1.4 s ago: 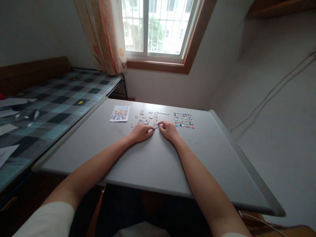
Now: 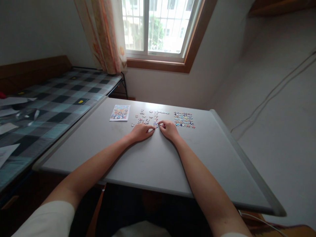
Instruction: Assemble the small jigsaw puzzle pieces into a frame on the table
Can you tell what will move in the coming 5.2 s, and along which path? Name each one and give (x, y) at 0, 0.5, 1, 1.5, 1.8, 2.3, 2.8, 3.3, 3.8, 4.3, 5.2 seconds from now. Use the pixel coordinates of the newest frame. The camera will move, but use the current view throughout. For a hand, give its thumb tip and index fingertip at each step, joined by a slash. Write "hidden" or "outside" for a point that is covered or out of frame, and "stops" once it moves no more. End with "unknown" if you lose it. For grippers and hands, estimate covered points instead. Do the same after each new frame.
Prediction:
left hand: (153, 131)/(156, 129) (153, 131)/(156, 129) (153, 131)/(156, 129) (153, 131)/(156, 129) (153, 131)/(156, 129) (153, 131)/(156, 129) (153, 131)/(156, 129) (153, 131)/(156, 129) (153, 131)/(156, 129) (150, 127)/(152, 124) (147, 124)/(146, 121)

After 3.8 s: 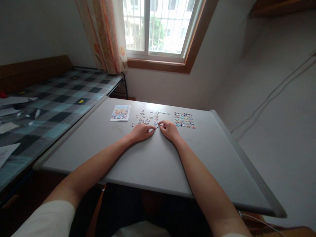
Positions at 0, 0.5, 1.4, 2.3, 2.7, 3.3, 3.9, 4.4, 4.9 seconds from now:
small jigsaw piece: (144, 122) (144, 122) (144, 122) (144, 122) (144, 122) (144, 122) (152, 124) (158, 123) (158, 127)
left hand: (154, 131)/(156, 129) (150, 127)/(152, 124) (147, 124)/(146, 121) (144, 123)/(144, 121) (144, 123)/(143, 121) (145, 122)/(143, 122) (153, 125)/(152, 125) (154, 129)/(157, 127) (155, 132)/(158, 131)
right hand: (161, 126)/(158, 125) (161, 126)/(158, 125) (161, 126)/(158, 125) (161, 126)/(158, 125) (161, 126)/(158, 125) (161, 126)/(158, 125) (155, 124)/(153, 125) (159, 122)/(158, 124) (159, 124)/(157, 125)

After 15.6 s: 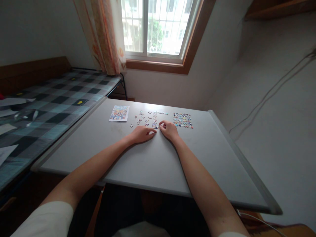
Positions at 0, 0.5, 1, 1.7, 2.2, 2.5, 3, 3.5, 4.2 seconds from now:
small jigsaw edge section: (141, 115) (141, 115) (141, 115) (141, 115) (139, 116) (138, 117) (135, 118) (134, 117) (152, 123)
left hand: (154, 134)/(156, 133) (153, 134)/(156, 133) (146, 120)/(143, 110) (145, 118)/(143, 115) (140, 118)/(138, 120) (143, 119)/(142, 117) (135, 116)/(134, 118) (133, 117)/(132, 117) (154, 124)/(152, 123)
right hand: (161, 126)/(159, 126) (161, 126)/(159, 126) (161, 126)/(159, 126) (161, 126)/(159, 126) (161, 126)/(159, 126) (161, 126)/(159, 126) (161, 126)/(159, 126) (161, 126)/(159, 126) (153, 123)/(153, 124)

